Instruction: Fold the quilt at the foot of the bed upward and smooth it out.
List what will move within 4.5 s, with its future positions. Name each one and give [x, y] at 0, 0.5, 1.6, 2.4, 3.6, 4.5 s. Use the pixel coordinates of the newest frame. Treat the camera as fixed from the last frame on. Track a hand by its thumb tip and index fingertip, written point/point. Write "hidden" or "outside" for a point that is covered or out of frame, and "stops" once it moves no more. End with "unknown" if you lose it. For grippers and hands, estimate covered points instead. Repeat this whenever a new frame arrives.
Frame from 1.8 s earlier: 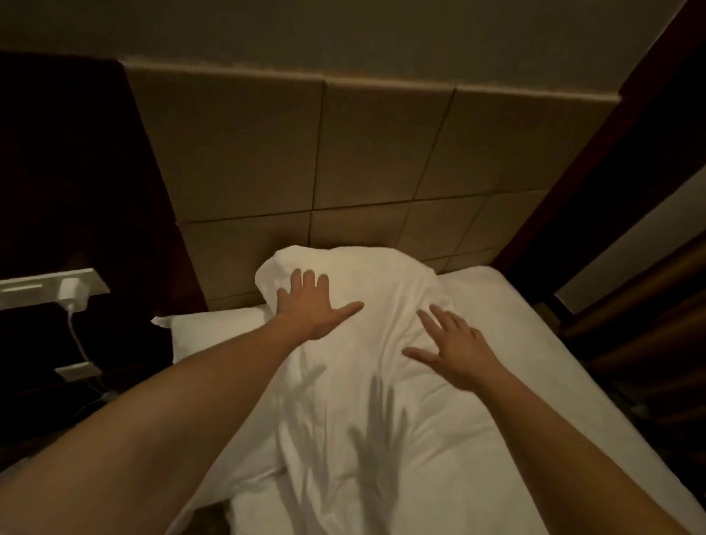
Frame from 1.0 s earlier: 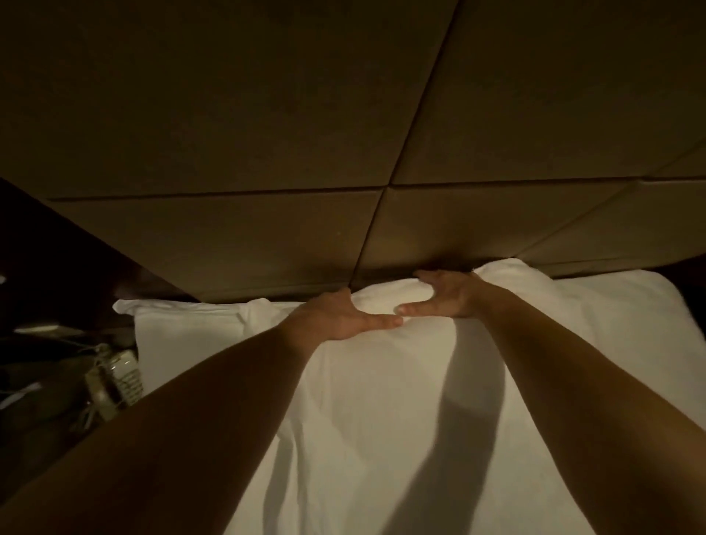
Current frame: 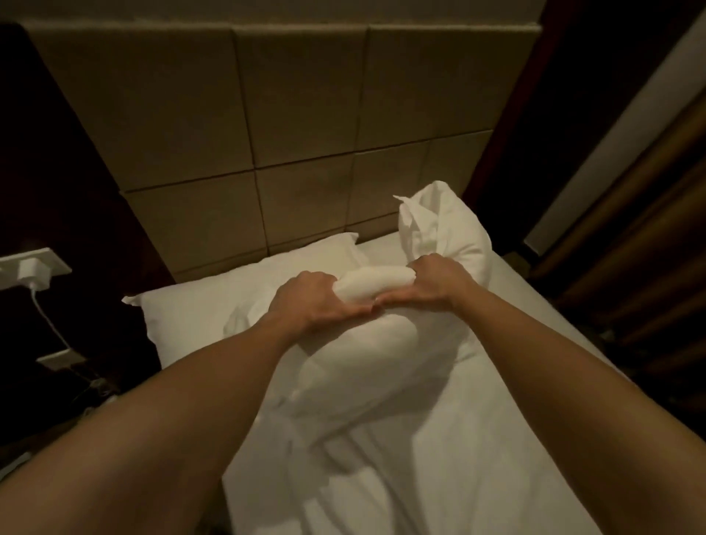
white quilt: [397, 403] outside outside outside outside outside
left hand: [387, 307]/[339, 305] outside outside outside outside [510, 507]/[519, 476]
right hand: [372, 301]/[412, 294] outside [564, 488]/[604, 520] outside [542, 492]/[561, 465] outside

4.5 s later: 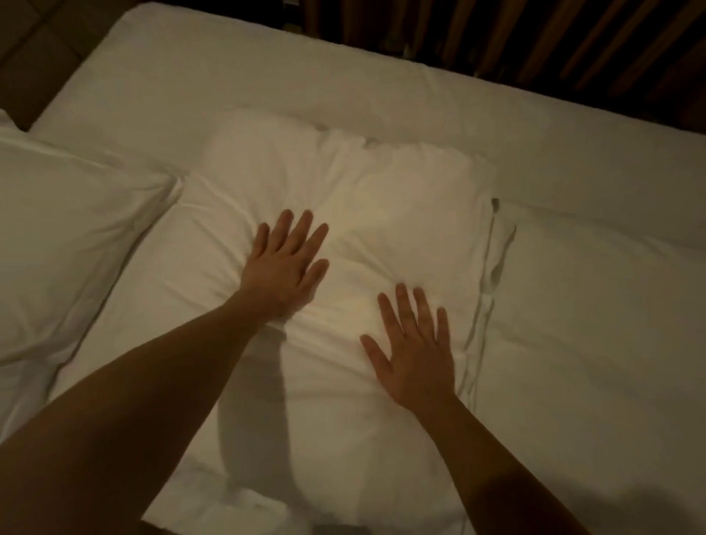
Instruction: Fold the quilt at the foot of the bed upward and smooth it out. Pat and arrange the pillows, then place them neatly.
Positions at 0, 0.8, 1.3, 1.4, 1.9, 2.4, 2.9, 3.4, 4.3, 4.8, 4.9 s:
white quilt: [414, 331] [394, 370] [408, 382] [420, 392] [494, 322] [494, 322] [494, 322] outside outside outside outside
left hand: [323, 261]/[321, 227] [239, 410]/[231, 365] [301, 431]/[293, 379] [306, 442]/[287, 387] outside/[649, 491] unknown
right hand: [368, 338]/[387, 297] [360, 460]/[379, 408] [354, 458]/[375, 405] [376, 472]/[405, 411] outside outside outside outside outside outside outside

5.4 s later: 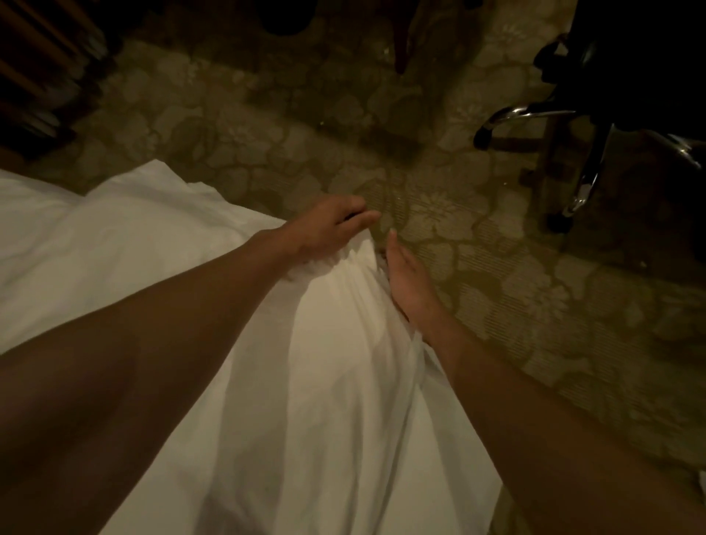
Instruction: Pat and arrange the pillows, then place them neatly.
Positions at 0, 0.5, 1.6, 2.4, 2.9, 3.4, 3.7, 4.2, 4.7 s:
white quilt: [248, 381] [275, 370] [258, 370] hidden hidden outside outside outside outside
left hand: [374, 217]/[355, 231] [389, 218]/[369, 231] [346, 243]/[319, 272] unknown
right hand: [389, 227]/[367, 254] [426, 240]/[428, 282] [341, 271]/[360, 298] unknown

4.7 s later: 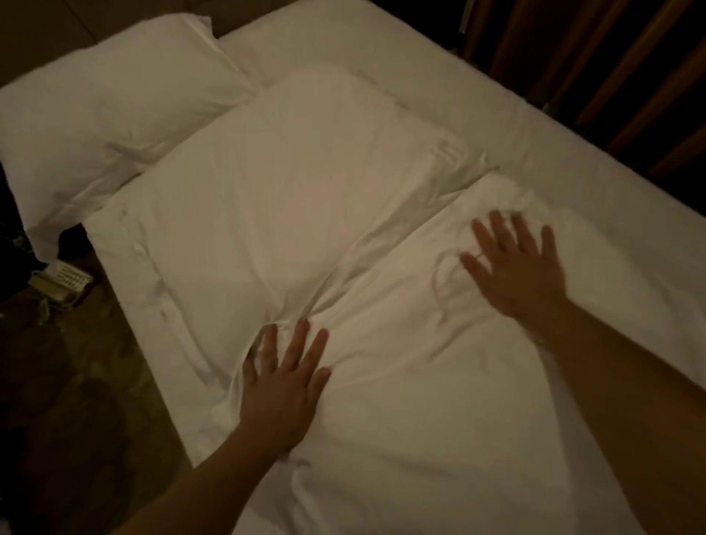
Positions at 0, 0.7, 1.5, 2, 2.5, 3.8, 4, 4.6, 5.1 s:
white quilt: [381, 287] [339, 261] [248, 218] [244, 205] [338, 284] [625, 527] [604, 498] [578, 473] outside
left hand: [326, 369]/[321, 329] [195, 227]/[205, 266] [202, 156]/[196, 186] [184, 128]/[175, 168] [202, 37]/[205, 152] outside outside outside outside
right hand: [467, 257]/[477, 224] [380, 205]/[394, 166] [209, 144]/[238, 148] [194, 122]/[237, 135] [281, 31]/[387, 121] outside outside outside outside

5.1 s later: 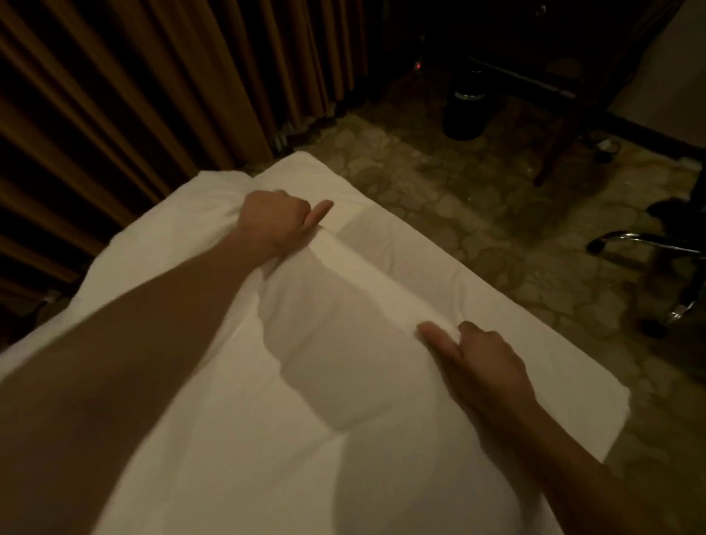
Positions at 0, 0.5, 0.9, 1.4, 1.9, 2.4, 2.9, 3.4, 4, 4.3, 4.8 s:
white quilt: [298, 370] [302, 387] [265, 440] [277, 394] [261, 398] [274, 434] [237, 480] [248, 491] [200, 469] [220, 483] [195, 501]
left hand: [327, 203]/[294, 228] [301, 236]/[300, 216] [259, 319]/[264, 285] [281, 273]/[276, 241] [243, 266]/[246, 241] [198, 366]/[207, 329] [155, 432]/[169, 376] [152, 418]/[148, 375] outside outside outside
right hand: [426, 322]/[449, 341] [430, 330]/[459, 342] [229, 427]/[267, 362] [373, 425]/[409, 377] [389, 392]/[439, 360] outside/[255, 461] outside/[188, 534] outside outside outside [113, 482]/[97, 439]

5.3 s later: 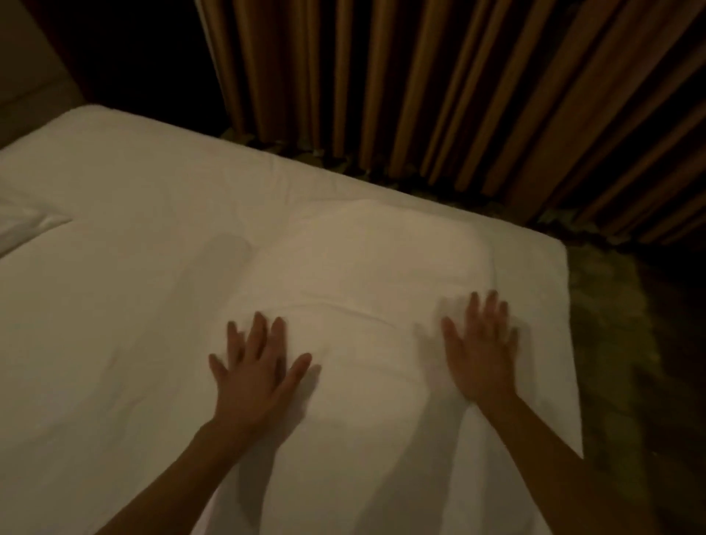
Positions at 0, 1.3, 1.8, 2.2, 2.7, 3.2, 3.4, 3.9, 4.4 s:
white quilt: [364, 370] [352, 359] [212, 313] [84, 270] outside outside outside outside [21, 225]
left hand: [304, 354]/[280, 314] [239, 331]/[219, 367] unknown
right hand: [448, 319]/[474, 295] [452, 395]/[457, 422] unknown

